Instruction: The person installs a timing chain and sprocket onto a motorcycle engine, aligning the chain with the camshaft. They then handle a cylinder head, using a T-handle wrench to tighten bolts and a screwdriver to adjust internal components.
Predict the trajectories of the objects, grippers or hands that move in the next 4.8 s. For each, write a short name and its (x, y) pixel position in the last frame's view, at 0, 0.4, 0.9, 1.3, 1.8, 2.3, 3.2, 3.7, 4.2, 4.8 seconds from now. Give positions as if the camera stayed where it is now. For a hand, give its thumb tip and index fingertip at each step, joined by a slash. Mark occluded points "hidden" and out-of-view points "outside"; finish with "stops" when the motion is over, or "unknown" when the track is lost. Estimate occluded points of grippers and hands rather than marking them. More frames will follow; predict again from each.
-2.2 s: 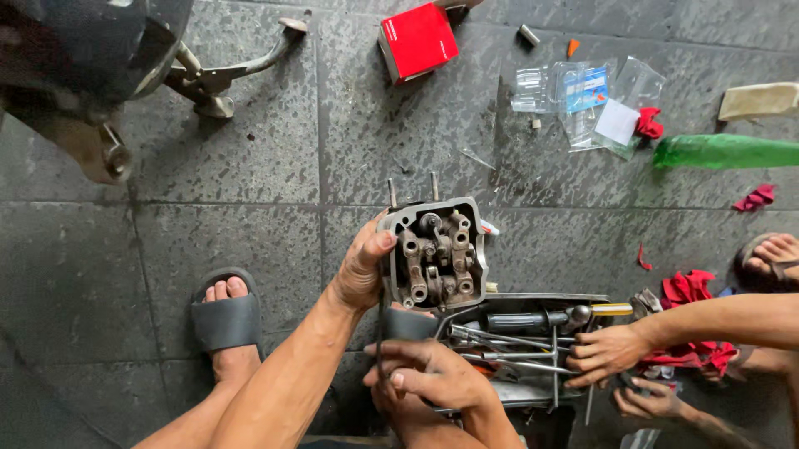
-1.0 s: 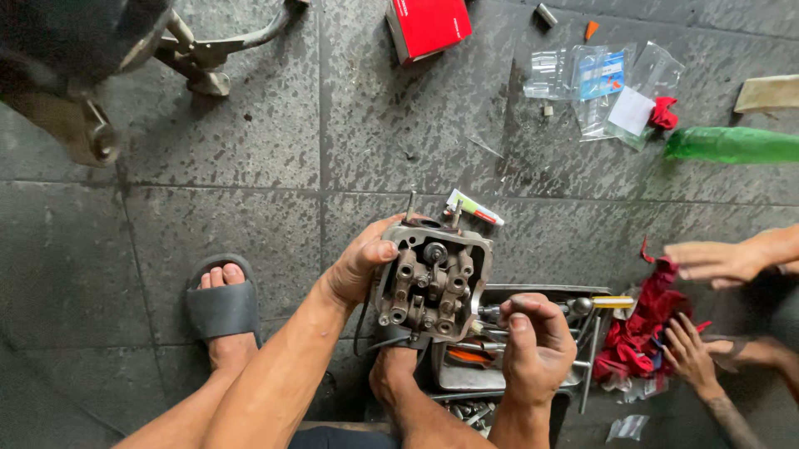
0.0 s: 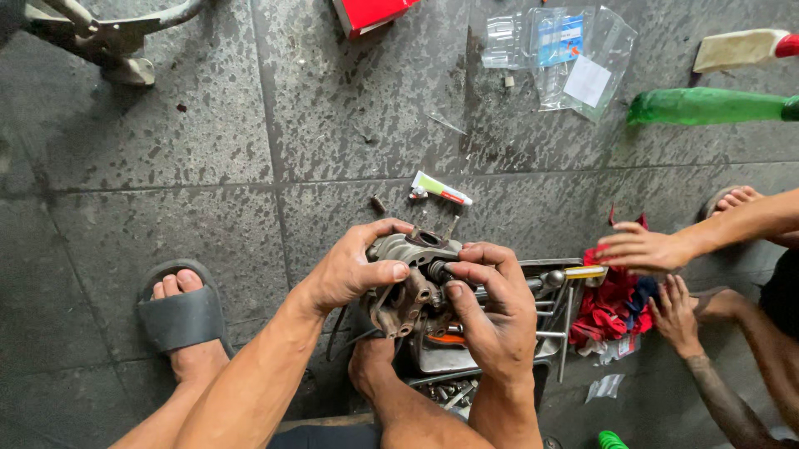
metal cylinder head: (412, 284) (413, 286) (426, 289) (430, 274) (437, 268) (432, 261) (334, 253) (273, 253) (291, 236) (305, 236)
left hand: (402, 271)/(415, 237) (403, 270)/(414, 238) (396, 254)/(419, 239) (396, 236)/(427, 232) (401, 236)/(429, 236) (389, 241)/(414, 220) (293, 203)/(343, 200) (226, 191)/(278, 183) (245, 178)/(290, 176) (264, 181)/(305, 184)
right hand: (450, 287)/(453, 268) (452, 285)/(452, 269) (484, 294)/(489, 277) (444, 328)/(472, 316) (446, 317)/(462, 307) (439, 312)/(458, 304) (438, 279)/(441, 270) (370, 253)/(377, 244) (604, 325)/(598, 323) (454, 181)/(456, 190)

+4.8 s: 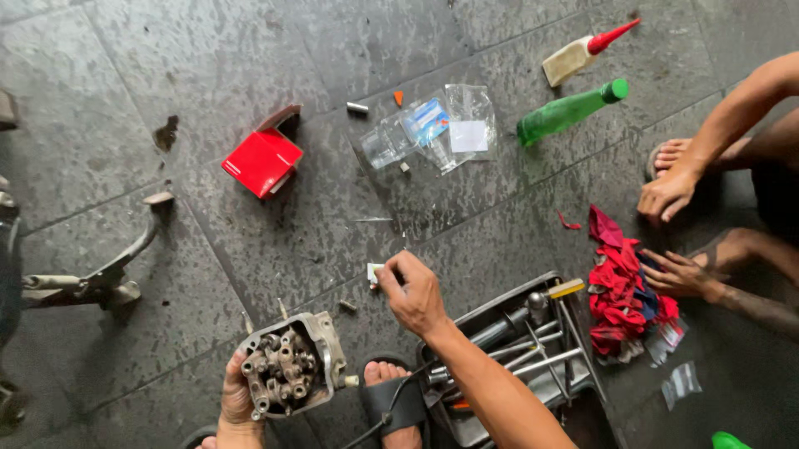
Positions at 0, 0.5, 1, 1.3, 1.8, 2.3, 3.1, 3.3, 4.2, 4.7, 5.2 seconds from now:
metal cylinder head: (290, 365) (287, 367) (281, 367) (276, 385) (285, 385) (289, 375) (300, 380) (302, 382) (293, 350) (295, 345) (290, 342)
clear plastic bags with blue and white labels: (449, 127) (445, 125) (376, 232) (264, 312) stops
left hand: (236, 335)/(275, 321) (230, 332)/(271, 317) (213, 346)/(260, 315) (195, 379)/(250, 330) (218, 380)/(266, 335) (236, 370)/(271, 328) (257, 380)/(294, 329) (261, 386)/(298, 334) (253, 328)/(275, 307) (255, 317)/(256, 310) (250, 323)/(246, 312)
right hand: (389, 263)/(395, 269) (430, 149)/(445, 136) (380, 268)/(385, 267) (291, 357)/(287, 331) outside outside/(342, 439) (357, 363)/(361, 368) (366, 340)/(373, 351) (323, 350)/(317, 333) (316, 349)/(316, 324) (326, 367)/(320, 344)

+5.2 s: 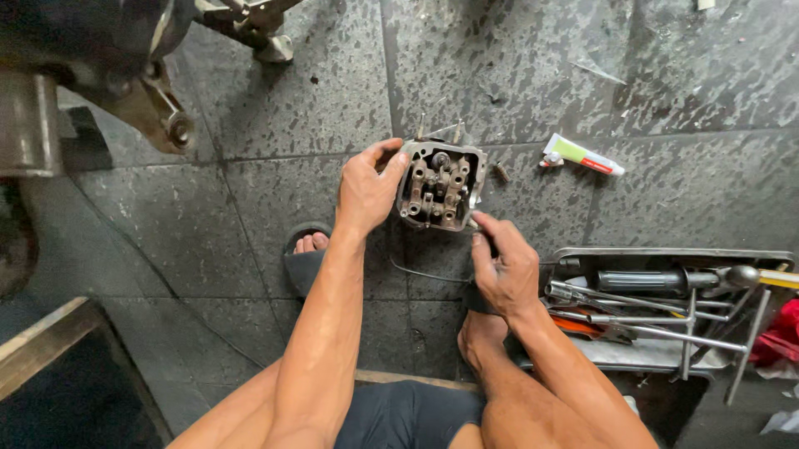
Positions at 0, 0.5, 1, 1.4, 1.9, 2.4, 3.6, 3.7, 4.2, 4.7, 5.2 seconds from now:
steel T-handle wrench: (680, 337) (680, 337) (680, 337) (680, 337) (680, 337) (680, 337) (680, 337) (680, 337) (680, 337) (638, 349) outside
left hand: (408, 145)/(403, 130) (406, 180)/(400, 155) (403, 184)/(392, 165) (402, 184)/(392, 167) (396, 187)/(389, 169) (399, 147)/(380, 136) unknown
right hand: (469, 231)/(471, 204) (476, 201)/(481, 185) (465, 209)/(468, 193) (464, 210)/(466, 201) (460, 208)/(464, 195) (468, 247)/(475, 229) (569, 363)/(551, 366) (563, 371)/(544, 378) (523, 377)/(519, 377) (672, 358)/(656, 347) outside

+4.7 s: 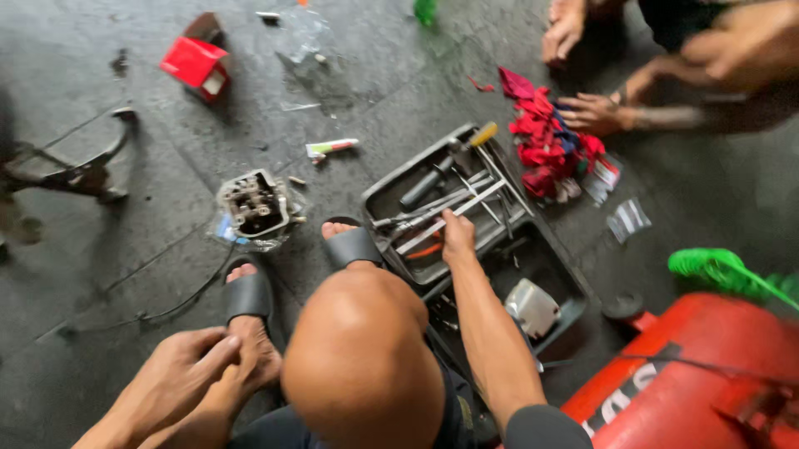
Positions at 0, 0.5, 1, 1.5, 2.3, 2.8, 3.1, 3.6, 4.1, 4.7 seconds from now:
metal cylinder head: (253, 205) (253, 205) (247, 188) (254, 181) (258, 178) (264, 186) (250, 189) stops
steel T-handle wrench: (454, 216) (561, 166) (275, 128) (248, 141) (225, 151) (214, 152) (231, 144) (258, 164) (256, 176) (254, 166)
left hand: (238, 341)/(234, 363) (280, 243)/(274, 253) (257, 190)/(174, 176) (258, 177)/(179, 167) (253, 183)/(187, 168) (258, 208)/(207, 155) (252, 203)/(174, 170) (240, 191)/(168, 166) (241, 192)/(176, 166) (238, 193)/(178, 160)
right hand: (443, 190)/(436, 194) (562, 151)/(538, 151) (250, 62)/(226, 67) (203, 81)/(199, 89) (157, 121)/(140, 77) (159, 153)/(126, 141) (179, 60)/(168, 113) (214, 106)/(210, 132) (212, 133)/(214, 158) (203, 115)/(216, 142)

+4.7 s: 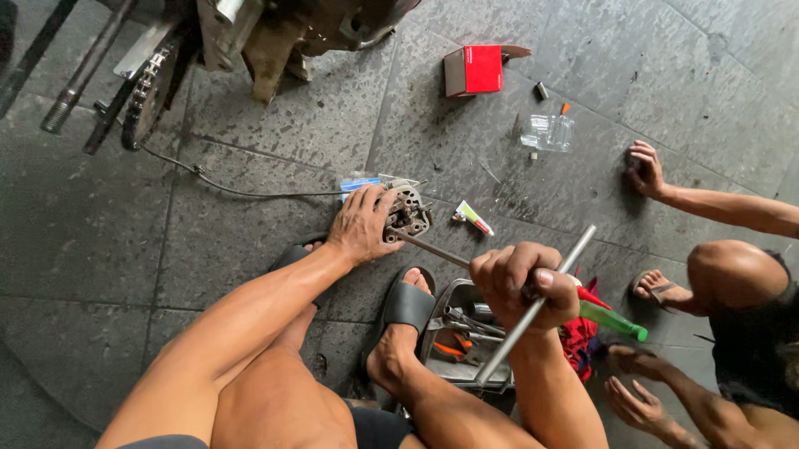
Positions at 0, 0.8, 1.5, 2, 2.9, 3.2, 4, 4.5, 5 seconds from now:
metal cylinder head: (402, 213) (402, 211) (404, 215) (405, 218) (391, 226) (403, 222) stops
steel T-handle wrench: (469, 264) (443, 292) (442, 284) (421, 272) (456, 268) (491, 272) (438, 276) (426, 253) (486, 255)
left hand: (414, 238)/(409, 172) (414, 251)/(398, 162) (412, 251)/(405, 161) (417, 249)/(409, 162) (473, 303)/(472, 288) (486, 289)/(472, 287) (418, 275)/(438, 255) (410, 258)/(417, 237) (408, 225)/(407, 219)
right hand: (546, 278)/(519, 288) (487, 300)/(505, 228) (501, 284)/(514, 250) (434, 335)/(415, 295) (460, 314)/(474, 268) (465, 380)/(509, 348) (426, 275)/(426, 258) (420, 271)/(424, 256) (478, 249)/(470, 239)

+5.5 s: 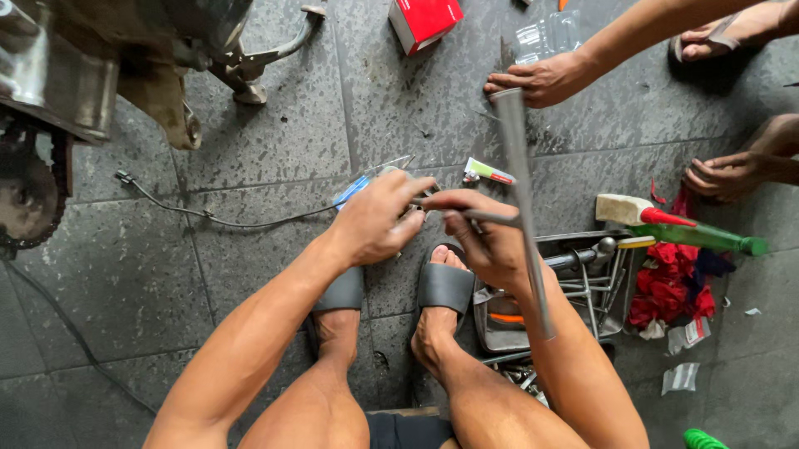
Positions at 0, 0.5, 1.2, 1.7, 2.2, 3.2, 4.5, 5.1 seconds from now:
metal cylinder head: (409, 210) (409, 210) (409, 210) (409, 210) (409, 203) (411, 204) (403, 212) (432, 227)
steel T-handle wrench: (474, 215) (442, 230) (421, 221) (390, 202) (470, 124) (422, 98) stops
left hand: (421, 214)/(429, 181) (432, 226)/(432, 186) (427, 214)/(420, 202) (416, 203)/(411, 186) (412, 202)/(408, 189) (415, 205)/(401, 193) (405, 266)/(385, 204) (422, 239)/(453, 189)
right hand: (445, 216)/(431, 203) (430, 225)/(435, 203) (423, 233)/(428, 178) (408, 210)/(422, 171) (469, 127)/(464, 140) (438, 174)/(436, 162) (415, 193)/(417, 182) (517, 358)/(511, 357)

